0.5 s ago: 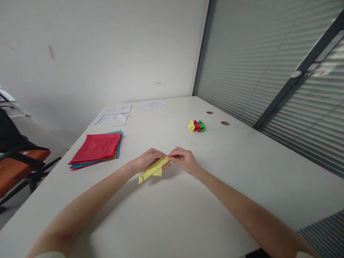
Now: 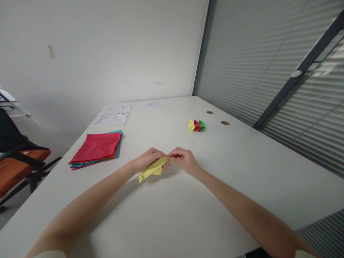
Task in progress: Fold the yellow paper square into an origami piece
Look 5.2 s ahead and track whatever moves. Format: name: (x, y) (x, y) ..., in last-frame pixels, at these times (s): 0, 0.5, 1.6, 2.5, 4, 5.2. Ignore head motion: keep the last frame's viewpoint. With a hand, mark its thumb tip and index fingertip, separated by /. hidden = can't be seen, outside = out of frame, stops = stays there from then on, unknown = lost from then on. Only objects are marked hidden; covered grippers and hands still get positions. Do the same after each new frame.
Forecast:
yellow folded origami paper: (154, 168) (154, 168) (155, 169) (162, 165) (164, 153) (167, 151)
left hand: (168, 157)/(169, 164) (170, 160)/(167, 163) (171, 162)/(166, 165) (171, 155)/(172, 155) (164, 153)/(165, 151) (170, 155)/(168, 149)

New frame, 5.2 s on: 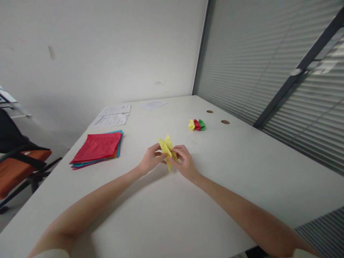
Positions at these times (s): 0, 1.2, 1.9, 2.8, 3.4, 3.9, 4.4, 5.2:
yellow folded origami paper: (168, 150) (166, 152) (160, 146) (159, 145) (162, 148) (165, 142) (162, 144) (164, 140)
left hand: (170, 154)/(169, 148) (166, 153)/(165, 149) (159, 146)/(158, 142) (161, 147)/(155, 142) (162, 148)/(162, 140) unknown
right hand: (169, 158)/(169, 152) (171, 156)/(170, 148) (171, 155)/(173, 152) (169, 164)/(162, 164) (172, 142)/(167, 133) (173, 130)/(170, 131) (169, 131)/(170, 132) (172, 126)/(168, 127)

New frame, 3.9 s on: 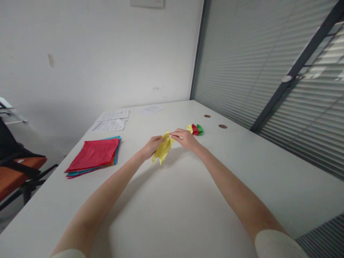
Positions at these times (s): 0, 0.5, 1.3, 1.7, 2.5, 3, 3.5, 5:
yellow folded origami paper: (163, 148) (160, 150) (162, 146) (161, 141) (163, 139) (164, 141) (166, 143) (163, 144)
right hand: (171, 136)/(168, 137) (167, 137)/(168, 138) (170, 132)/(166, 133) (169, 128)/(166, 129) (167, 127)/(163, 128) (169, 128)/(166, 130) (169, 131)/(166, 132) (164, 133)/(164, 135)

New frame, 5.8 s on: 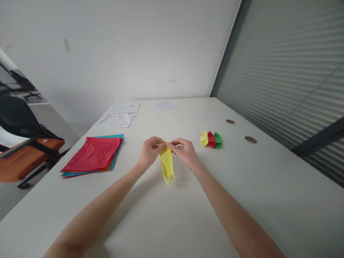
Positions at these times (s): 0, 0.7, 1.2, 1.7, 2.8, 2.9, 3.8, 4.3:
yellow folded origami paper: (167, 163) (166, 163) (170, 161) (169, 161) (164, 161) (165, 160) (162, 133) (161, 133)

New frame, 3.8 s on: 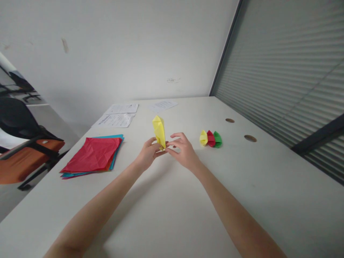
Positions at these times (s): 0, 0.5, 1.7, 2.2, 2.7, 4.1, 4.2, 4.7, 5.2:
yellow folded origami paper: (160, 133) (158, 133) (157, 134) (156, 132) (152, 135) (152, 136) stops
right hand: (167, 148)/(166, 146) (168, 148)/(162, 148) (168, 147)/(163, 146) (167, 147)/(165, 148) (167, 147)/(164, 149) (168, 147)/(163, 150) (168, 147)/(164, 149) (167, 148)/(162, 150) (166, 154)/(161, 151)

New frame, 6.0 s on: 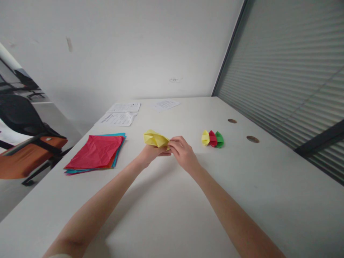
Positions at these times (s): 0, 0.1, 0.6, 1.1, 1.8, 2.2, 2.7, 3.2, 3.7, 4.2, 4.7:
yellow folded origami paper: (156, 140) (157, 140) (154, 139) (155, 142) (172, 150) (169, 155) (167, 158) (158, 137) (161, 138) (162, 141) (164, 145)
left hand: (171, 148)/(170, 144) (171, 150)/(171, 145) (170, 148)/(167, 145) (168, 143)/(167, 139) (165, 143)/(165, 132) (173, 145)/(173, 139) (170, 142)/(172, 141) (172, 147)/(171, 144) (170, 149)/(168, 145) (159, 135)/(156, 125) (162, 142)/(159, 125)
right hand: (172, 146)/(166, 146) (172, 146)/(168, 144) (169, 148)/(167, 144) (169, 146)/(168, 143) (181, 140)/(175, 133) (175, 139)/(174, 141) (175, 141)/(176, 142) (169, 143)/(173, 146) (169, 146)/(168, 143) (168, 148)/(168, 145) (166, 145)/(165, 138)

